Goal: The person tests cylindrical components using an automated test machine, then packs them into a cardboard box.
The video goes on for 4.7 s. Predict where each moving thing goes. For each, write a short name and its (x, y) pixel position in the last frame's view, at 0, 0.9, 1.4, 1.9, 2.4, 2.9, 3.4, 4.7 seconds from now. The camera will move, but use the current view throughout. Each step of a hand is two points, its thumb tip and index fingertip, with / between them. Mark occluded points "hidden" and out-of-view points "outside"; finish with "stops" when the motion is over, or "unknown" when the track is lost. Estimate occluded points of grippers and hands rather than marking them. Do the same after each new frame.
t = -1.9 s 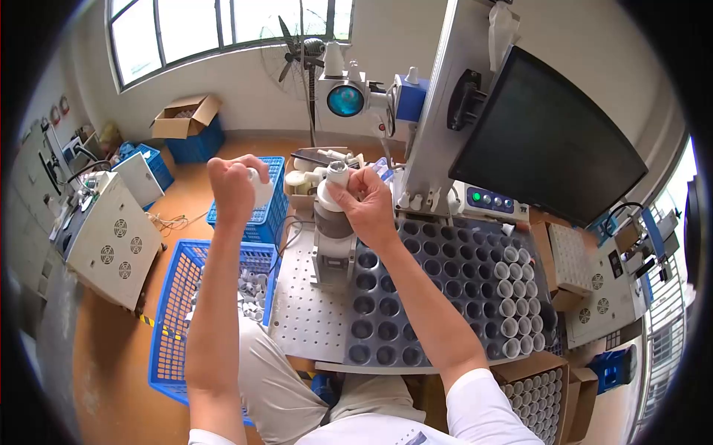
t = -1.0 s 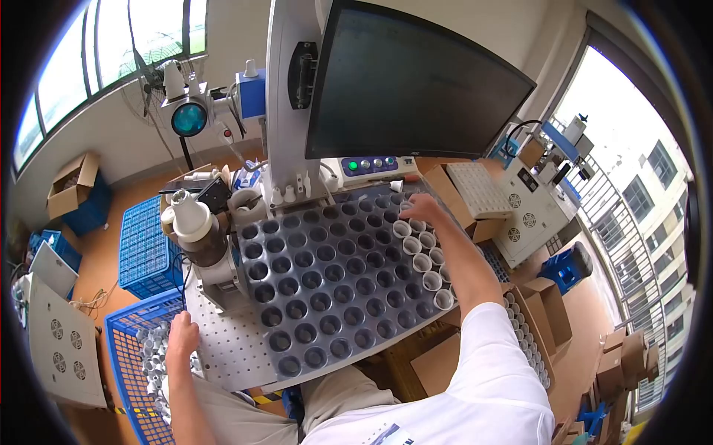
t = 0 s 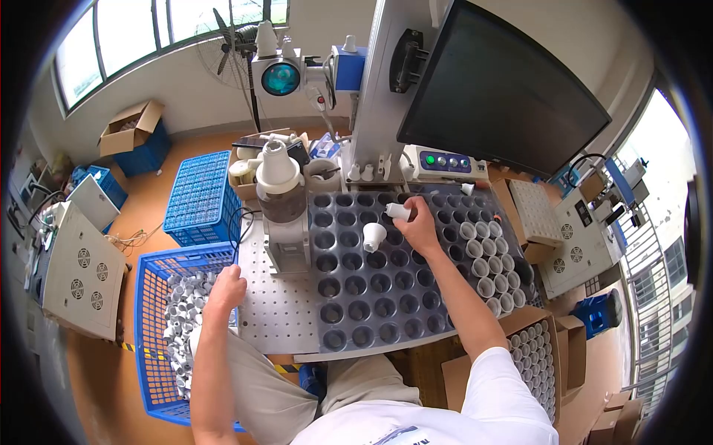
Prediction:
white plastic cone-shaped housing: (398, 211) (408, 212) (409, 213) (376, 169) (275, 161) stops
white plastic cone-shaped housing: (373, 236) (373, 236) (373, 236) (373, 236) (373, 236) (372, 239) (381, 220) hidden
left hand: (239, 280)/(236, 278) (239, 281)/(236, 279) (225, 260)/(221, 262) (266, 136)/(276, 152) (193, 262)/(189, 260) (236, 265)/(232, 261) (244, 269)/(241, 266) (258, 271)/(253, 270)
right hand: (397, 219)/(409, 208) (404, 214)/(420, 220) (404, 214)/(420, 220) (377, 171)/(390, 178) (279, 175)/(296, 176) (384, 244)/(366, 226) (379, 225)/(384, 213) unknown

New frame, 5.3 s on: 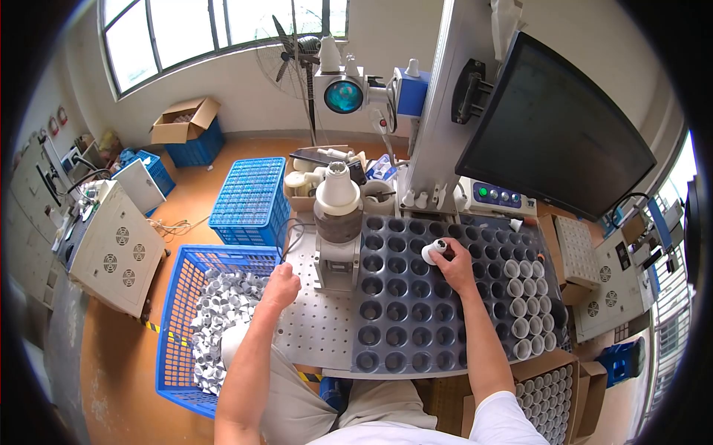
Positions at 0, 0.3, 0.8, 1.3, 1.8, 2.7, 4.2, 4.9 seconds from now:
white plastic cone-shaped housing: (338, 181) (338, 181) (321, 184) hidden hidden hidden hidden hidden
white plastic cone-shaped housing: (435, 251) (436, 250) (368, 187) (336, 182) (336, 182) (336, 182) (336, 182) (343, 183)
white plastic cone-shaped housing: (511, 268) (511, 268) (511, 268) (511, 268) (511, 271) (429, 244) (426, 248) (395, 188)
left hand: (293, 278)/(289, 278) (269, 238)/(264, 236) (305, 169)/(322, 179) (277, 290)/(276, 292) (291, 298)/(288, 296) (309, 309)/(305, 307) (314, 313)/(309, 312) (322, 164)/(339, 167)
right hand: (433, 253)/(439, 244) (436, 251)/(441, 243) (369, 190)/(371, 175) (370, 223)/(379, 200) (508, 279)/(512, 257) (425, 250)/(441, 253) (426, 249)/(439, 256) (395, 192)/(410, 208)

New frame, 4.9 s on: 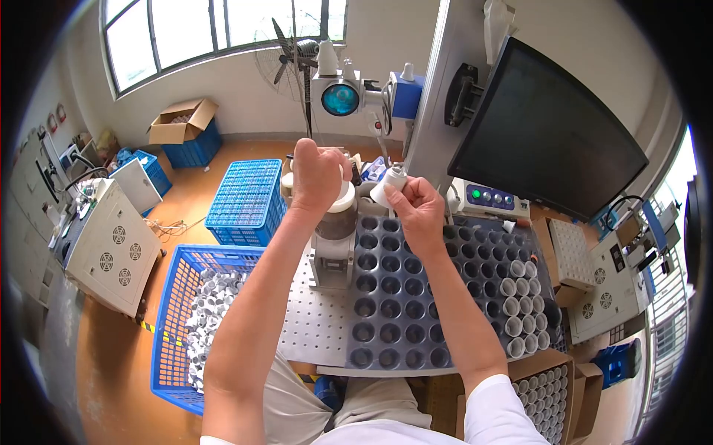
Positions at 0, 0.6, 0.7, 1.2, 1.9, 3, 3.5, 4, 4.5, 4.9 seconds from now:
white plastic cone-shaped housing: (389, 187) (333, 181) (333, 181) (333, 181) (333, 181) (333, 181) (333, 181) (333, 181) (206, 277) hidden
white plastic cone-shaped housing: (530, 269) (530, 269) (530, 269) (504, 260) (448, 241) (451, 246) (451, 248) (429, 207) (331, 181) (334, 180)
white plastic cone-shaped housing: (517, 268) (517, 268) (517, 268) (520, 267) (420, 280) stops
left hand: (319, 162)/(335, 166) (278, 300)/(276, 297) (278, 302)/(276, 298) (281, 300)/(280, 299) (283, 306)/(280, 305) (289, 305)/(285, 305) (289, 305)/(285, 304) (300, 173)/(308, 179) (230, 268)/(224, 268) (286, 295)/(282, 292)
right hand: (389, 190)/(403, 206) (394, 240)/(404, 227) (444, 252)/(454, 239) (514, 275)/(524, 265) (441, 254)/(450, 236) (450, 244)/(463, 253) (449, 244)/(462, 254) (427, 203)/(443, 218) (329, 192)/(339, 191) (405, 277)/(424, 271)

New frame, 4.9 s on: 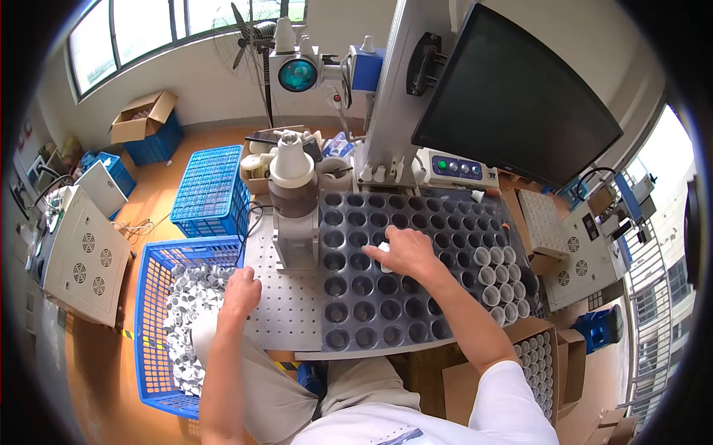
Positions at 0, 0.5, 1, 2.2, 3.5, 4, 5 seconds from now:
white plastic cone-shaped housing: (291, 152) (291, 152) (291, 152) (291, 152) (215, 175) hidden hidden
white plastic cone-shaped housing: (384, 255) (381, 218) (383, 219) (385, 218) (296, 151) (289, 156) (289, 156)
white plastic cone-shaped housing: (509, 255) (509, 255) (509, 255) (509, 255) (509, 255) (509, 255) (499, 228)
white plastic cone-shaped housing: (496, 255) (496, 255) (496, 255) (496, 255) (496, 255) (496, 255) (487, 233)
left hand: (254, 282)/(250, 279) (258, 289)/(255, 287) (264, 289)/(261, 289) (264, 292)/(260, 290) (197, 160)/(215, 171) (248, 285)/(246, 284) (256, 292)/(255, 289)
right hand: (373, 252)/(393, 244) (379, 220)/(386, 205) (382, 219)/(391, 208) (382, 220)/(390, 210) (292, 156)/(298, 143) (351, 209)/(360, 185) (492, 229)/(495, 226)

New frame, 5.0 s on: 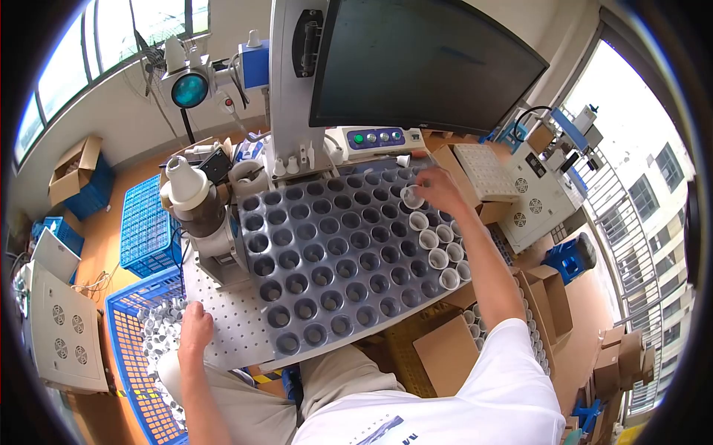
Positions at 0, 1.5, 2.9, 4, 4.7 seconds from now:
white plastic cone-shaped housing: (424, 189) (352, 197) (189, 176) stops
white plastic cone-shaped housing: (412, 197) (323, 222) (323, 222) (314, 201) (315, 202)
left hand: (203, 317)/(201, 314) (217, 317)/(213, 317) (114, 295)/(115, 294) (214, 312)/(210, 312) (218, 314)/(213, 314)
right hand: (418, 192)/(420, 188) (348, 195)/(364, 203) (175, 187)/(183, 181) (311, 207)/(330, 203) (311, 206)/(329, 204)

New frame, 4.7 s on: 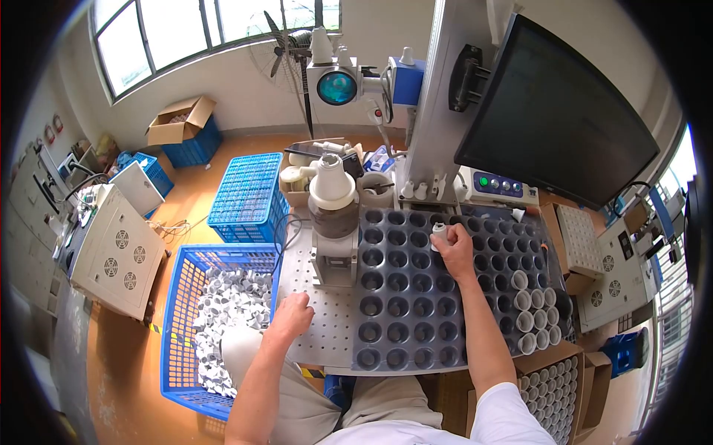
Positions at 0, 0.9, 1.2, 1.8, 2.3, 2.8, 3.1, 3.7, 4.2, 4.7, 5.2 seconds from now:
white plastic cone-shaped housing: (439, 236) (439, 236) (439, 236) (441, 228) (329, 173) stops
white plastic cone-shaped housing: (519, 279) (519, 279) (519, 279) (519, 279) (519, 279) (519, 279) (519, 280) (430, 238) stops
left hand: (308, 309)/(303, 307) (309, 309)/(303, 307) (309, 309)/(303, 307) (274, 228)/(285, 218) (190, 238)/(191, 244) (293, 307)/(291, 305) (294, 307)/(291, 304) (300, 310)/(296, 307) (307, 312)/(302, 311) stops
right hand: (435, 238)/(452, 242) (435, 238)/(452, 242) (434, 238)/(453, 242) (436, 226)/(453, 234) (319, 184)/(348, 190) (467, 264)/(476, 246) (516, 280)/(519, 265) (428, 246)/(442, 244) (426, 245)/(441, 246) (426, 245)/(433, 240) (426, 245)/(433, 239)

